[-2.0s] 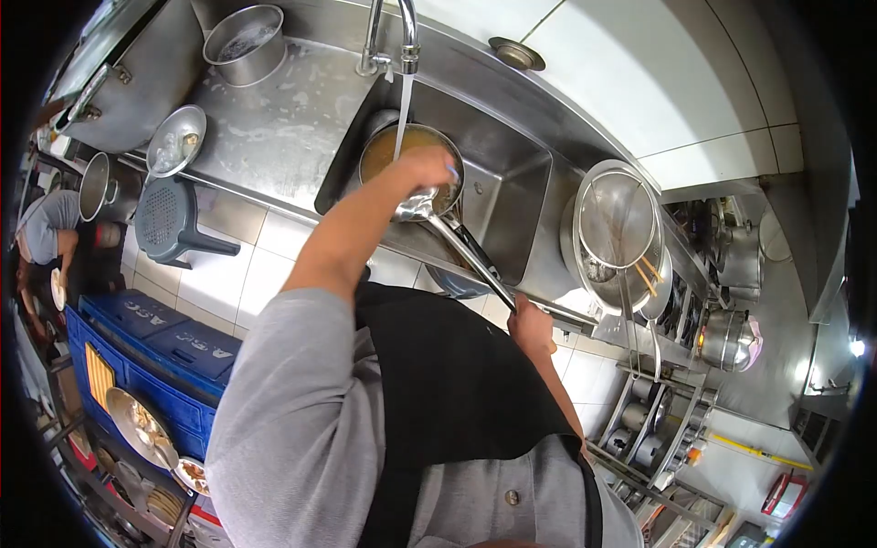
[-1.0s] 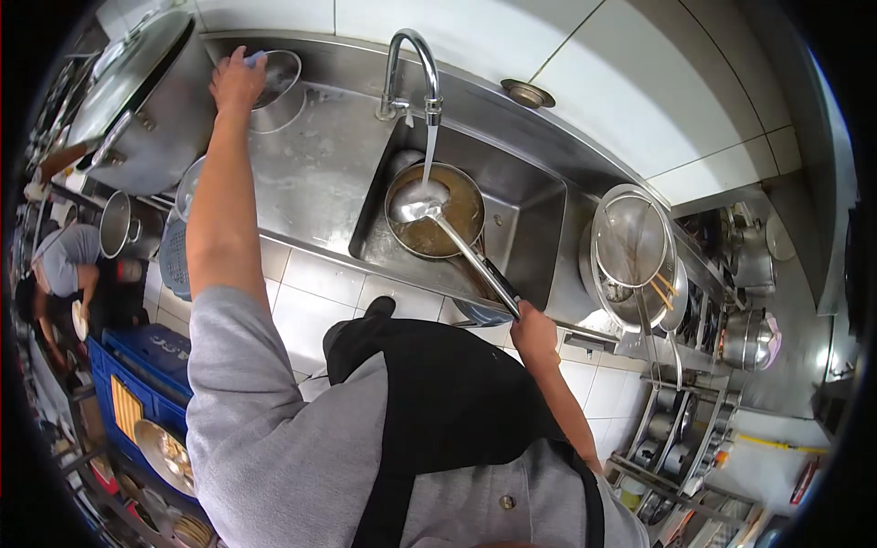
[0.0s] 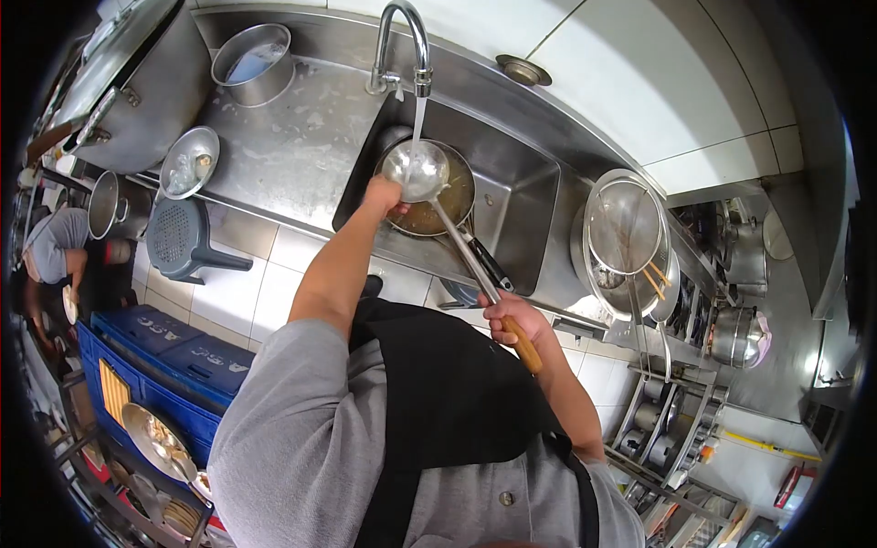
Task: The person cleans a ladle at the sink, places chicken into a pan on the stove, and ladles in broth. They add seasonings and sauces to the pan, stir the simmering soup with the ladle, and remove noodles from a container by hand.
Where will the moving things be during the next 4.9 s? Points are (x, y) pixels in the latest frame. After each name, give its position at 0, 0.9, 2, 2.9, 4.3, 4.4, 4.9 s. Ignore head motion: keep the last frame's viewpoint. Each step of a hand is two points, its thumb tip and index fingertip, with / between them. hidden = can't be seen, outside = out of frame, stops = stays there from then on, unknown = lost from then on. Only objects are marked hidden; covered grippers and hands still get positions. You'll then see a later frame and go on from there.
long steel ladle with wooden handle: (460, 244) (469, 243) (463, 237) (471, 249) (675, 436) (673, 429) (671, 395)
left hand: (404, 186)/(402, 182) (411, 168)/(406, 175) (434, 204)/(431, 177) (399, 79)/(411, 79) (578, 382)/(572, 376) (591, 385)/(585, 380) (614, 371)/(606, 367)
right hand: (490, 317)/(486, 307) (501, 321)/(498, 312) (535, 301)/(532, 293) (498, 343)/(494, 333) (642, 474)/(646, 467) (647, 457)/(650, 453) (653, 425)/(656, 422)

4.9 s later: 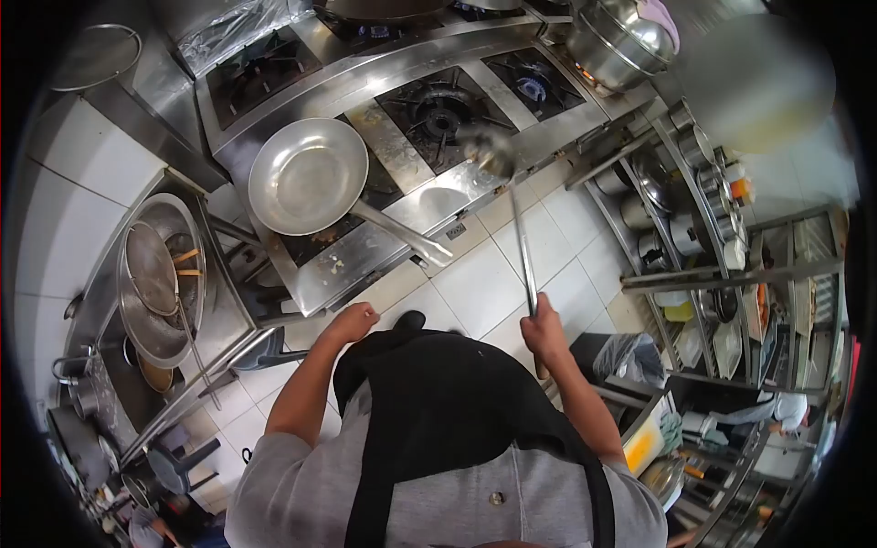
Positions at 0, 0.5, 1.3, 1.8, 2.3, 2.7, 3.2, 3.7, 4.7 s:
long steel ladle with wooden handle: (522, 244) (543, 215) (509, 213) (477, 22) (442, 0) outside (446, 63) (384, 169) (386, 174)
left hand: (377, 318)/(371, 319) (387, 378)/(385, 386) (360, 361)/(363, 370) (359, 350)/(360, 354) (403, 391)/(403, 392) (375, 363)/(376, 365) (373, 372)/(379, 378) (372, 362)/(375, 367) (373, 274)/(374, 273)
right hand: (530, 319)/(536, 307) (571, 289)/(575, 279) (556, 282)/(561, 275) (495, 67)/(500, 70) (458, 25)/(462, 26) (459, 5)/(460, 5) (499, 86)/(490, 88) (442, 211)/(445, 203) (455, 232)/(460, 219)

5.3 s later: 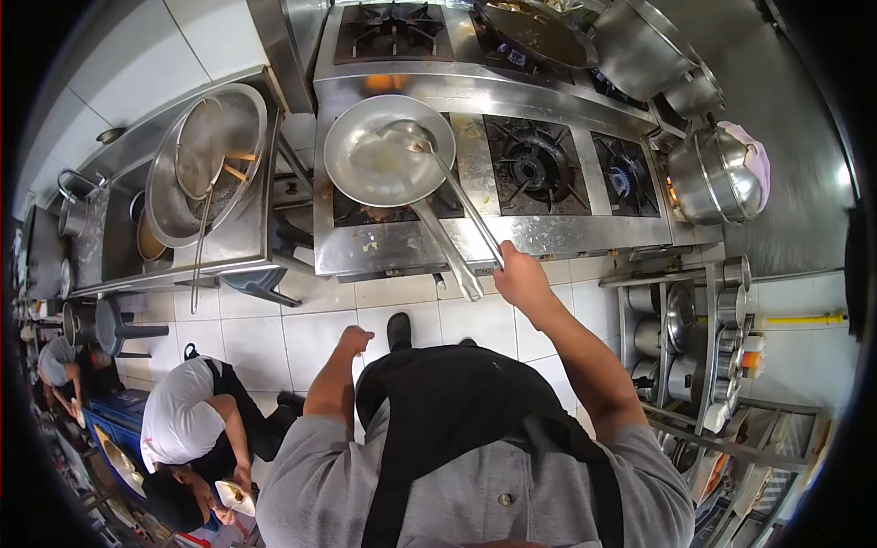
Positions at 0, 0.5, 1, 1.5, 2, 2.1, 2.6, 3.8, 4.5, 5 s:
long steel ladle with wooden handle: (463, 200) (628, 283) (673, 402) (680, 403) (693, 400) (697, 402) (698, 404) (701, 408) (693, 385) (685, 339)
pinch of golden fried garlic: hidden hidden hidden hidden hidden hidden hidden hidden (739, 334) (680, 296)
left hand: (373, 337)/(367, 340) (396, 344)/(389, 342) (524, 325)/(524, 318) (680, 344)/(679, 340) (735, 339)/(733, 337) (733, 340)/(732, 337) (734, 340)/(733, 339) (732, 342)/(731, 340) (751, 339)/(750, 339) (651, 320)/(649, 322)
right hand: (501, 272)/(508, 258) (615, 356)/(609, 342) (649, 424)/(647, 427) (656, 424)/(652, 422) (675, 423)/(667, 422) (680, 424)/(671, 422) (683, 428)/(677, 426) (687, 427)/(680, 429) (682, 423)/(677, 420) (706, 371)/(700, 368)

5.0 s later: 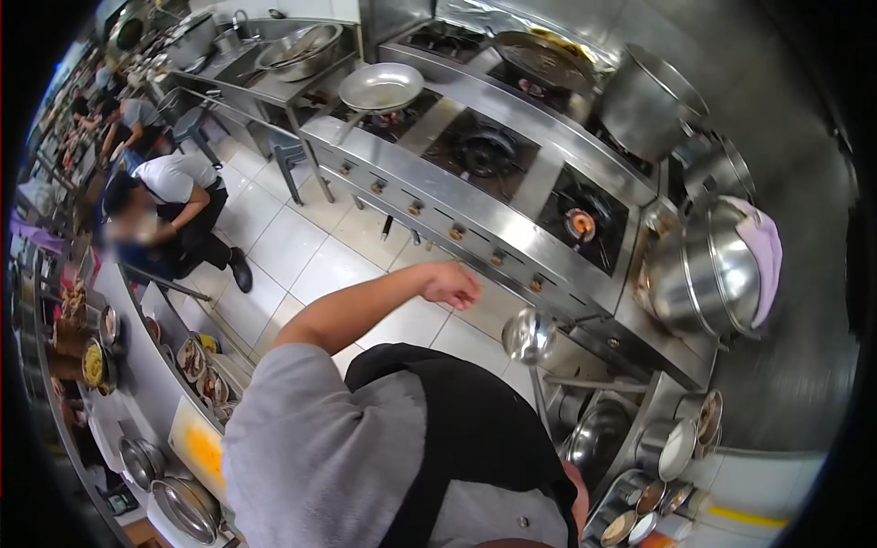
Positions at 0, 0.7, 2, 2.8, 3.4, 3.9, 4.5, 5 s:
long steel ladle with wooden handle: (537, 388) (483, 159) (459, 135) (459, 151) stops
small steel bowl: (111, 323) (111, 323) (111, 323) (116, 316) (275, 126) (418, 83) (486, 78) (479, 71)
pile of chicken strips: hidden (111, 323) (111, 323) (118, 314) (274, 127) (417, 84) (484, 81) (476, 73)
pinch of golden fried garlic: (556, 322) (376, 100) (384, 98) stops
left hand: (481, 296)/(477, 298) (387, 78)/(385, 78) (195, 335)/(195, 333) (120, 328)/(123, 332) (251, 145)/(246, 147) (393, 86)/(388, 85) (466, 80)/(461, 79) (458, 75)/(454, 74)
right hand: (547, 466)/(542, 455) (508, 199)/(504, 197) (425, 164)/(427, 170) (454, 180)/(461, 185) (357, 102)/(356, 98) (438, 79)/(439, 77) (530, 56)/(534, 59) (502, 72)/(502, 71)

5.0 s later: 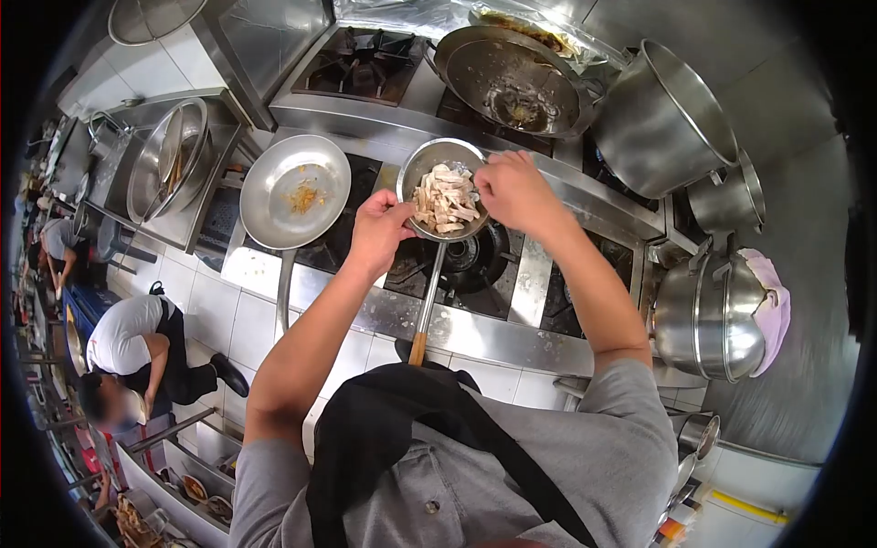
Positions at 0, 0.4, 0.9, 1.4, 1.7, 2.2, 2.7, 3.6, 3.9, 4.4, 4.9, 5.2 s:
long steel ladle with wooden handle: (434, 274) (434, 274) (434, 274) (434, 274) (434, 274) (434, 274) (434, 274) (448, 273) (427, 283) (370, 247) (363, 212) (397, 206)
small steel bowl: (445, 189) (439, 211) (450, 206) (447, 192) (449, 198) (434, 222) (418, 234) (250, 180) (223, 173) (170, 283) (229, 543) outside
pile of chicken strips: (444, 199) (439, 211) (447, 209) (446, 195) (441, 199) (426, 217) (415, 228) (291, 195) stops
left hand: (412, 206)/(405, 208) (407, 223)/(398, 227) (419, 217)/(411, 220) (420, 206)/(410, 211) (417, 211)/(409, 216) (398, 235)/(391, 238) (386, 248)/(379, 252) (256, 192)/(254, 187) (234, 190)/(231, 187) (167, 315)/(170, 319) outside/(241, 547) outside/(236, 535)
right hand: (487, 185)/(487, 182) (472, 207)/(471, 196) (500, 164)/(508, 163) (508, 132)/(509, 131) (478, 205)/(472, 192) (459, 245)/(460, 238) (441, 266)/(439, 253) (436, 321)/(439, 319) (416, 351)/(419, 347) (388, 312)/(398, 310) (369, 278)/(375, 280) (413, 273)/(412, 283)

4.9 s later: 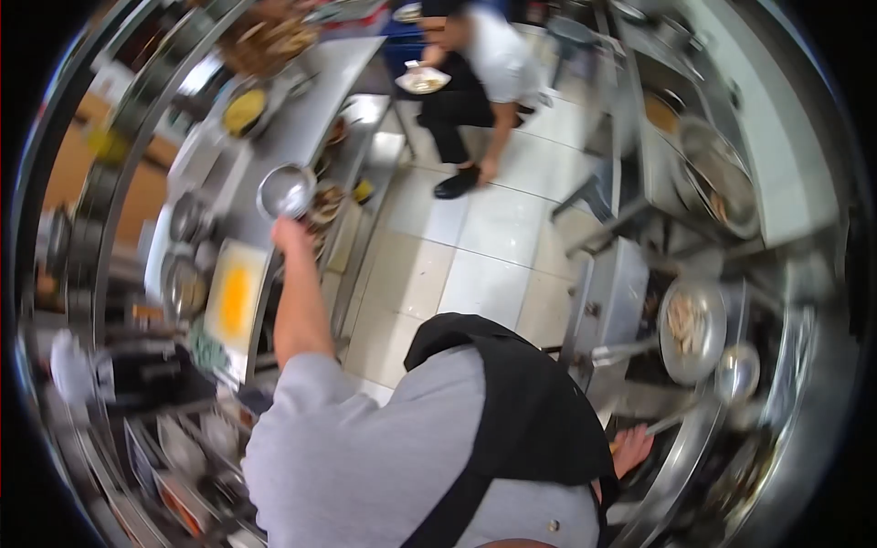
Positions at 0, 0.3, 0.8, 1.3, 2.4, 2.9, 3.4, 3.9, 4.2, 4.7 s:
long steel ladle with wooden handle: (685, 411) (680, 419) (652, 474) (659, 487) (722, 440) (697, 368) (709, 364) (701, 374) (698, 378) (696, 370)
small steel bowl: (286, 192) (256, 189) hidden hidden hidden hidden hidden hidden hidden hidden
left hand: (281, 212)/(285, 211) (276, 199)/(292, 194) (697, 329)/(698, 328) (705, 331)/(706, 325) (642, 349)/(631, 363) (592, 313)/(594, 307) (627, 329)/(616, 350) (636, 347)/(623, 350) stops
right hand: (645, 425)/(642, 430) (634, 447)/(628, 449) (578, 471)/(576, 472) (582, 480)/(584, 480) (637, 456)/(644, 456) (606, 441)/(616, 443) (631, 418)/(640, 420) (603, 432)/(612, 433) (621, 417)/(631, 416) (618, 418)/(628, 415)

